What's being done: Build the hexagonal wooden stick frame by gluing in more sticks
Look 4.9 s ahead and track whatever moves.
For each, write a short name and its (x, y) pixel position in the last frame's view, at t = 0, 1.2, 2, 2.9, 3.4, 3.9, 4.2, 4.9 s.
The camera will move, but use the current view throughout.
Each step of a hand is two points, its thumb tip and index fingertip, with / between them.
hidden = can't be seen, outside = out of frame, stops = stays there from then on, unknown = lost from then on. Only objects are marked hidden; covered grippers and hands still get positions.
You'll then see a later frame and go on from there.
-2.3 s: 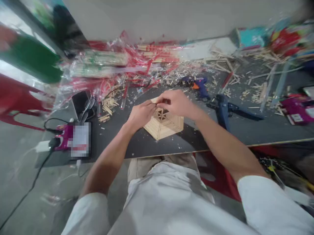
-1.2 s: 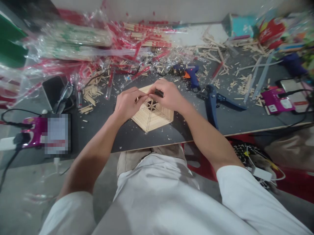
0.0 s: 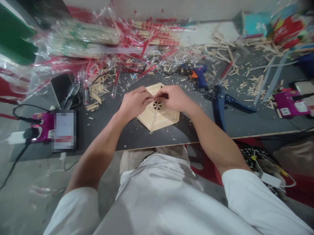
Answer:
right hand: (156, 100)/(154, 101) (155, 95)/(158, 92) (156, 98)/(156, 100) (158, 102)/(155, 102) (158, 100)/(156, 100) stops

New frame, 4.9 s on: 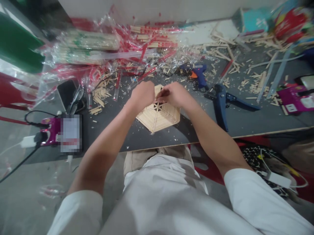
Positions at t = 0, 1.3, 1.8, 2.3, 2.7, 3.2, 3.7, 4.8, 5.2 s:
dark blue cutting pliers: (222, 101) (222, 104) (205, 101) (172, 104) (171, 105) (171, 107) (170, 103) (170, 105) (195, 98)
left hand: (151, 100)/(152, 99) (154, 98)/(155, 99) (157, 95)/(160, 95) (157, 95)/(160, 94) (158, 96)/(162, 95) (157, 97)/(162, 96) (158, 95)/(159, 96) (165, 93)/(157, 107) (163, 95)/(166, 100)
right hand: (157, 101)/(158, 101) (217, 111)/(238, 99) (198, 113)/(200, 118) (170, 116)/(171, 121) (167, 117)/(167, 115) (165, 120)/(168, 117) (171, 116)/(168, 119) (171, 115)/(171, 126) (194, 110)/(190, 119)

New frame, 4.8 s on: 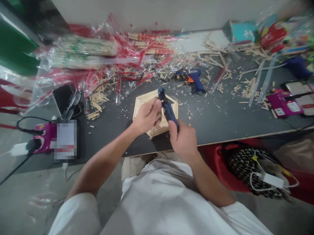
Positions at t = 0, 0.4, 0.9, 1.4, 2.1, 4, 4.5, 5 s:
dark blue cutting pliers: (168, 110) (192, 103) (223, 105) (223, 102) stops
blue glue gun with orange trigger: (193, 77) (193, 77) (193, 77) (193, 77) (193, 77) (198, 68) (170, 81) (169, 83)
short wooden stick piece: (161, 101) (162, 100) (151, 96) (149, 93) hidden (137, 87) hidden hidden
left hand: (164, 99)/(156, 112) (162, 101)/(164, 105) (150, 99)/(152, 99) (147, 95)/(149, 99) (136, 89)/(135, 99) (134, 86)/(135, 87) (140, 58)/(142, 54) (134, 68)/(133, 61)
right hand: (170, 120)/(170, 130) (192, 115)/(187, 123) (218, 113)/(234, 107) (202, 117)/(207, 108) (165, 106)/(163, 96) (185, 75)/(189, 74) (170, 92)/(176, 90) (170, 92)/(176, 92)

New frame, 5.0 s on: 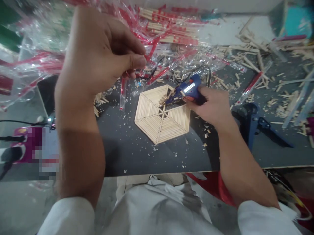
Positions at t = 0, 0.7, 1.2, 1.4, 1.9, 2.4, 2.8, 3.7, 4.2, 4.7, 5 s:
blue glue gun with orange trigger: (188, 89) (187, 90) (193, 87) (194, 87) (193, 87) (209, 78) (218, 84) stops
left hand: (144, 67)/(144, 56) (144, 70)/(145, 57) (142, 70)/(144, 57) (141, 71)/(146, 58) (139, 73)/(144, 59) (142, 88)/(149, 85) (153, 105)/(153, 103) (165, 107)/(169, 101) (157, 98)/(154, 97) (157, 100)/(155, 99) (156, 103)/(156, 97)
right hand: (186, 99)/(193, 100) (185, 99)/(192, 100) (191, 98)/(196, 97) (191, 99)/(196, 97) (192, 98)/(195, 95) (200, 91)/(210, 92) (207, 87)/(215, 76) (168, 106)/(167, 109) (165, 105)/(162, 106) (165, 105)/(160, 106) (168, 107)/(161, 107)

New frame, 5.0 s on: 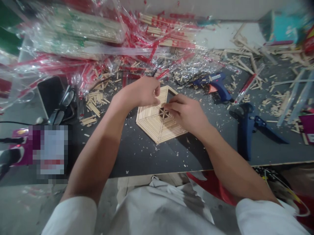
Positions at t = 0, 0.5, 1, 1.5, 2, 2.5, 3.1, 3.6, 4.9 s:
short wooden stick piece: (162, 104) (165, 105) (168, 108) stops
left hand: (157, 104)/(157, 98) (161, 106)/(158, 97) (162, 104)/(158, 97) (161, 108)/(157, 100) (162, 109)/(157, 103) (159, 108)/(157, 102) (155, 108)/(158, 106) (151, 75)/(149, 89) (142, 61)/(144, 77)
right hand: (168, 107)/(161, 108) (171, 106)/(165, 106) (173, 105)/(176, 107) (179, 102)/(172, 105) (174, 105)/(169, 108) (175, 106)/(169, 107) (171, 106)/(164, 106) (163, 111)/(163, 112) (161, 112)/(159, 112)

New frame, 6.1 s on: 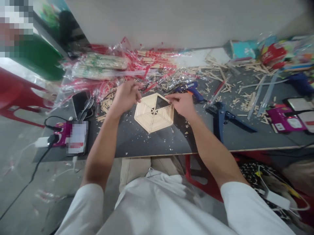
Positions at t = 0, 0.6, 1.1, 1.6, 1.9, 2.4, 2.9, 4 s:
hexagonal wooden stick frame: (154, 112) (154, 112) (150, 115) (148, 115) (153, 108) (149, 107) stops
short wooden stick piece: (156, 109) (156, 108) (153, 112) (151, 113) (156, 107) (156, 109) stops
left hand: (137, 89)/(142, 90) (139, 103)/(139, 104) (136, 100)/(139, 98) (141, 101)/(138, 98) (139, 100)/(140, 98) (150, 108)/(141, 98) (153, 117)/(153, 104) (156, 116)/(155, 106)
right hand: (170, 99)/(164, 98) (167, 104)/(170, 104) (166, 107)/(170, 110) (164, 108)/(161, 96) (168, 113)/(168, 95) (159, 112)/(158, 111) (167, 69)/(166, 73) (169, 67)/(170, 64)

